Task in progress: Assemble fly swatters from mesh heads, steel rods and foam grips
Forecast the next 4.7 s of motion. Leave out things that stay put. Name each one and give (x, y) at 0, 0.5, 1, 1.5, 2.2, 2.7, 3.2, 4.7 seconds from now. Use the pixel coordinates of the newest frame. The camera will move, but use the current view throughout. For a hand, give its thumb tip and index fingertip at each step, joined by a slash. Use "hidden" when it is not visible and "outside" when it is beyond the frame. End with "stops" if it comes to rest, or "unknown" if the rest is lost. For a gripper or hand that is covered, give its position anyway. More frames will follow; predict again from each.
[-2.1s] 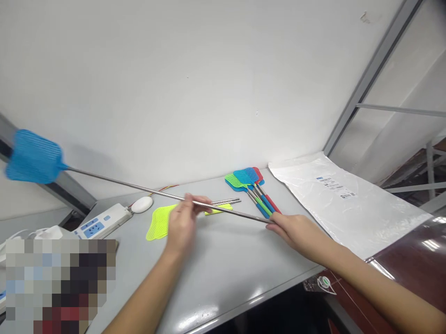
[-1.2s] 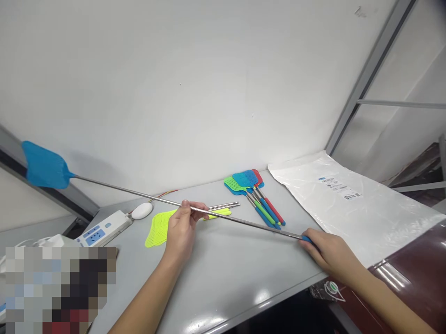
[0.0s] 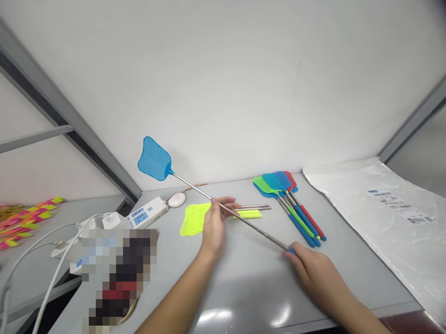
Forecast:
blue telescopic fly swatter: (226, 209) (229, 216) (218, 212) (215, 216) (288, 212) (299, 183) (288, 195) (287, 201)
neon yellow foam grip: (249, 216) (249, 216) (249, 216) (249, 216) (249, 216) (249, 216) (249, 216) (234, 220)
left hand: (216, 199)/(235, 201) (147, 194)/(167, 188) (203, 196)/(215, 191) (218, 203)/(240, 208) (268, 195)/(287, 207) (229, 214)/(236, 214) (198, 226)/(200, 220) (216, 217)/(218, 215)
right hand: (287, 252)/(295, 264) (286, 266)/(288, 271) unknown

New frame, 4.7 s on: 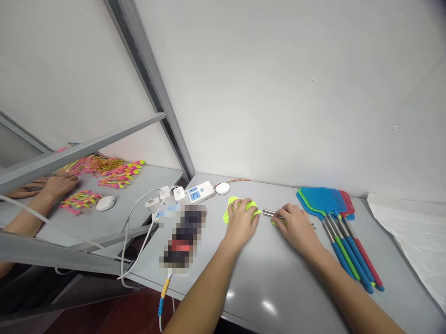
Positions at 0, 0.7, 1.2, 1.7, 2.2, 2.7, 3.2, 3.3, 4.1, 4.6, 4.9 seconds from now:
neon yellow foam grip: (275, 224) (284, 236) (299, 253) (264, 253) (258, 255) (265, 262) (285, 254) (287, 252) (284, 246) hidden hidden
telescopic steel rod: (269, 212) (269, 212) (295, 220) (298, 219) (353, 233) (355, 281) (358, 254) (368, 255) (373, 248) (314, 235) (306, 222)
left hand: (258, 214)/(260, 213) (269, 223)/(268, 220) (292, 255)/(290, 250) (270, 251)/(262, 262) (266, 247)/(265, 249) (279, 264)/(274, 252) (295, 254)/(290, 244) (295, 252)/(291, 242) (270, 240)/(275, 251) (298, 237)/(298, 237) (297, 233)/(297, 233)
right hand: (276, 217)/(277, 219) (288, 225)/(285, 228) (303, 218)/(300, 219) (304, 214)/(303, 215) (357, 217)/(353, 211) (346, 224)/(339, 225) (355, 217)/(344, 220) (365, 218)/(352, 221) (354, 209)/(346, 210) (297, 219)/(295, 231) (292, 209)/(295, 229)

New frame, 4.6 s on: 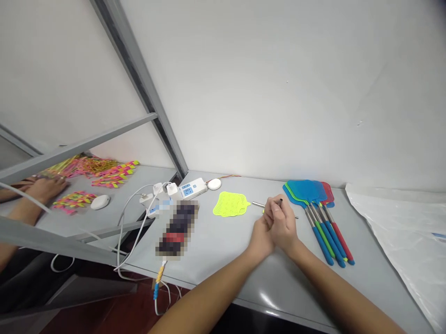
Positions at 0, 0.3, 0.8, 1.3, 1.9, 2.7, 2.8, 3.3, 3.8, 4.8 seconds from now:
neon yellow foam grip: hidden hidden hidden hidden (235, 267) (233, 260) (233, 261) (258, 276) (259, 276) (255, 272)
telescopic steel rod: (277, 208) (279, 204) (283, 207) (277, 208) (229, 229) (223, 226) (225, 225) (266, 233) (268, 232) (264, 237)
neon yellow mesh head: (231, 204) (231, 204) (231, 204) (231, 204) (231, 204) (229, 197) (234, 189) (278, 195) (281, 195) (277, 197)
left hand: (280, 222)/(281, 223) (281, 221)/(281, 220) (281, 218)/(284, 223) (280, 219)/(283, 222) (241, 224)/(239, 231) (224, 223)/(233, 234) (224, 221)/(235, 234) (266, 228)/(276, 236) (268, 229)/(277, 238) (262, 229)/(275, 244)
right hand: (273, 203)/(273, 214) (272, 196)/(274, 213) (275, 201)/(278, 217) (272, 201)/(275, 216) (238, 196)/(239, 198) (227, 191)/(234, 192) (233, 184)/(239, 187) (285, 191)/(283, 188) (287, 192)/(285, 189) (284, 194)/(282, 193)

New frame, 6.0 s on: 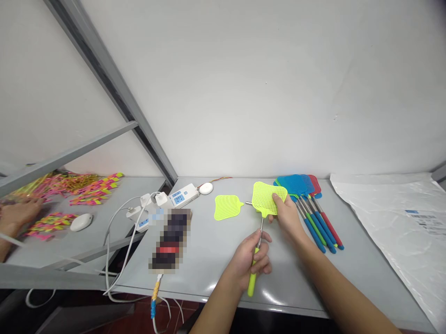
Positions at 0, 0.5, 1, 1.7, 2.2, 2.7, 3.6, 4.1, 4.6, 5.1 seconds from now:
neon yellow foam grip: (253, 273) (252, 274) (250, 276) (250, 276) (250, 277) (249, 278) (252, 266) (251, 258) (255, 215) hidden
telescopic steel rod: (260, 237) (259, 237) (257, 238) (258, 238) (258, 238) (259, 239) (261, 228) (262, 224) (247, 204) (240, 212)
neon yellow mesh head: (268, 199) (268, 196) (266, 197) (266, 196) (264, 201) (266, 197) (271, 191) (276, 185) (227, 175) (215, 188)
left hand: (258, 228)/(270, 240) (256, 229)/(270, 240) (256, 230)/(268, 242) (256, 229)/(268, 236) (257, 229)/(269, 237) (257, 230)/(269, 238) (262, 217)/(267, 230) (266, 211)/(272, 224) (242, 199)/(251, 200) (223, 194)/(232, 190)
right hand: (273, 193)/(272, 194) (274, 193)/(273, 191) (273, 193)/(271, 192) (271, 194)/(270, 191) (267, 196)/(266, 198) (271, 193)/(268, 193) (273, 190)/(276, 192) (280, 186)/(281, 188) (250, 214)/(250, 211) (246, 221)/(244, 222)

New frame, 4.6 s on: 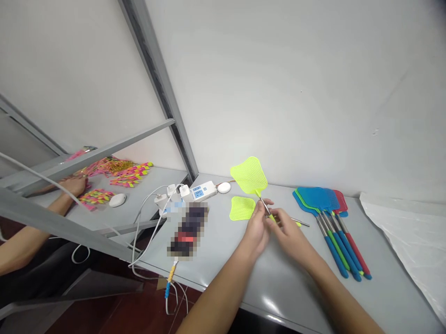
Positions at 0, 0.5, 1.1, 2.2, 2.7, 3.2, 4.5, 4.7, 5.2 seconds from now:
neon yellow foam grip: (273, 220) hidden hidden hidden hidden hidden (400, 295) (414, 307) (399, 290)
telescopic steel rod: (266, 208) (257, 214) (259, 216) (268, 218) (271, 210) (265, 206) (269, 211) (279, 214) (268, 205)
neon yellow mesh head: (249, 176) (236, 187) (239, 188) (234, 186) (228, 172) (207, 158) (181, 150) (190, 150) (183, 144)
left hand: (261, 202)/(271, 205) (243, 194)/(252, 192) (249, 196)/(261, 200) (258, 204)/(269, 212) (269, 203)/(282, 212) (252, 190)/(263, 197) (252, 191)/(261, 200) (252, 188)/(260, 195) (273, 200)/(283, 210)
right hand: (269, 218)/(268, 216) (263, 224)/(260, 225) (263, 221)/(262, 230) (283, 235)/(287, 247) (294, 232)/(296, 244) (306, 239)/(309, 251) (313, 244)/(315, 252) (321, 249)/(325, 258) (315, 241)/(319, 250)

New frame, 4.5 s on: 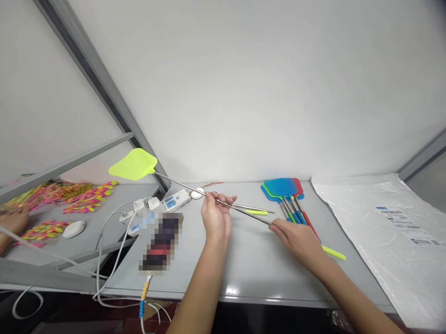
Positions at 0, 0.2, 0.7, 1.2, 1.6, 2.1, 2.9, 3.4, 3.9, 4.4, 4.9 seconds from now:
neon yellow foam grip: (330, 250) (339, 257) (331, 247) (323, 227) (341, 240) hidden hidden hidden hidden hidden (267, 236)
telescopic steel rod: (232, 207) (241, 208) (232, 202) (228, 193) (227, 192) (234, 202) (227, 206) (234, 208) (238, 218) (250, 219) (242, 216)
neon yellow mesh head: (135, 164) (147, 163) (138, 158) (153, 156) (146, 149) (155, 172) (153, 173) (178, 176) (181, 191) (215, 193) (202, 187)
left hand: (213, 192)/(222, 198) (212, 190)/(222, 194) (233, 196)/(242, 203) (234, 189)/(244, 191) (242, 190)/(250, 198) (238, 195)/(243, 205) (214, 194)/(220, 211) (234, 200)/(237, 216) (194, 197)/(203, 192) (226, 202)/(239, 204) (210, 189)/(217, 184)
right hand: (271, 228)/(276, 235) (279, 230)/(284, 237) (274, 225)/(280, 232) (280, 214)/(284, 220) (293, 223)/(295, 226) (313, 230)/(316, 231) (289, 236)/(291, 238) (274, 235)/(274, 238) (277, 240)/(276, 241) (270, 234)/(272, 245) (265, 237)/(267, 247)

